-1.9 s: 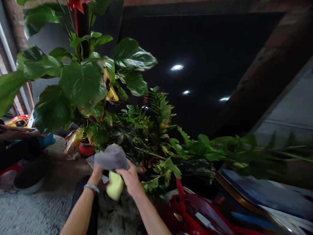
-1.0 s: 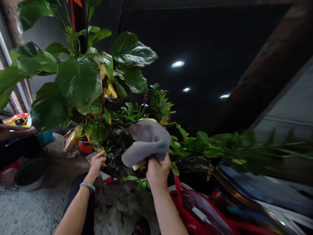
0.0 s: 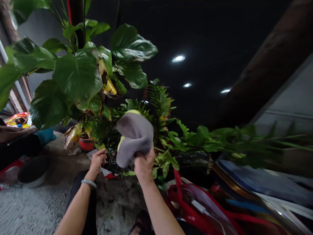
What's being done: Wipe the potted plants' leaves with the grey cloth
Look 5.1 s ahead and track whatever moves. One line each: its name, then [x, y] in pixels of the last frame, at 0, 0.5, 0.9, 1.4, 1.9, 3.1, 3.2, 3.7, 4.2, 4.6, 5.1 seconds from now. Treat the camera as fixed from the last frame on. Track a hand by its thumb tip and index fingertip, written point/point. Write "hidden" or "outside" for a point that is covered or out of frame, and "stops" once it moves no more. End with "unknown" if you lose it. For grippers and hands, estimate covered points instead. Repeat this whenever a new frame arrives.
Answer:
grey and yellow cloth: [134, 137] [128, 139] [111, 165] [134, 175] [122, 172] [121, 124] [129, 148] [131, 142] [130, 134] [142, 120] [138, 121]
right hand: [132, 149]/[136, 138] [129, 149]/[133, 138] [117, 172]/[117, 163] [137, 174]/[138, 168] [128, 201]/[122, 181] [144, 148]/[144, 151] [145, 148]/[145, 152] [138, 158]/[140, 163] [136, 163]/[139, 167] [137, 161]/[141, 165] [139, 161]/[142, 165]

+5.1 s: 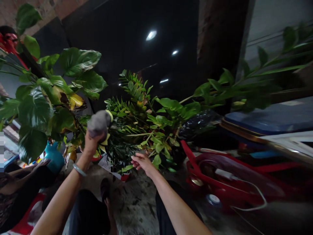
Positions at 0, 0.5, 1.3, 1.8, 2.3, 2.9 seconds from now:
grey and yellow cloth: [105, 124] [103, 126] [108, 142] [112, 144] [119, 158] [103, 128]

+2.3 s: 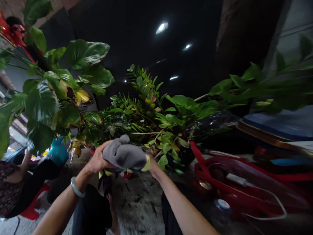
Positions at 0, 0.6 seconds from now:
grey and yellow cloth: [125, 156] [109, 125]
left hand: [117, 164]/[114, 142] [111, 138]/[103, 125]

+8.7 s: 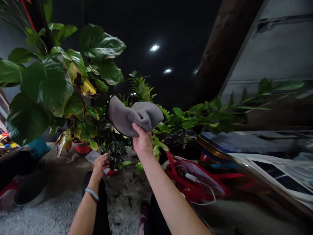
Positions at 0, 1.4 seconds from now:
grey and yellow cloth: [134, 117] [109, 146]
left hand: [108, 156]/[107, 154] [97, 154]/[101, 153]
right hand: [130, 128]/[132, 123] [110, 145]/[116, 133]

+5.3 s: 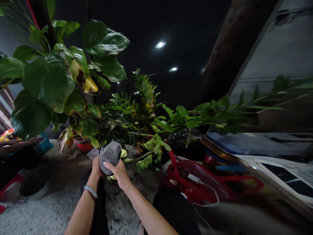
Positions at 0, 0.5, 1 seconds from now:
grey and yellow cloth: [112, 157] [101, 154] [120, 150]
right hand: [104, 164]/[108, 158] [107, 153]/[109, 149] [121, 148]/[124, 147]

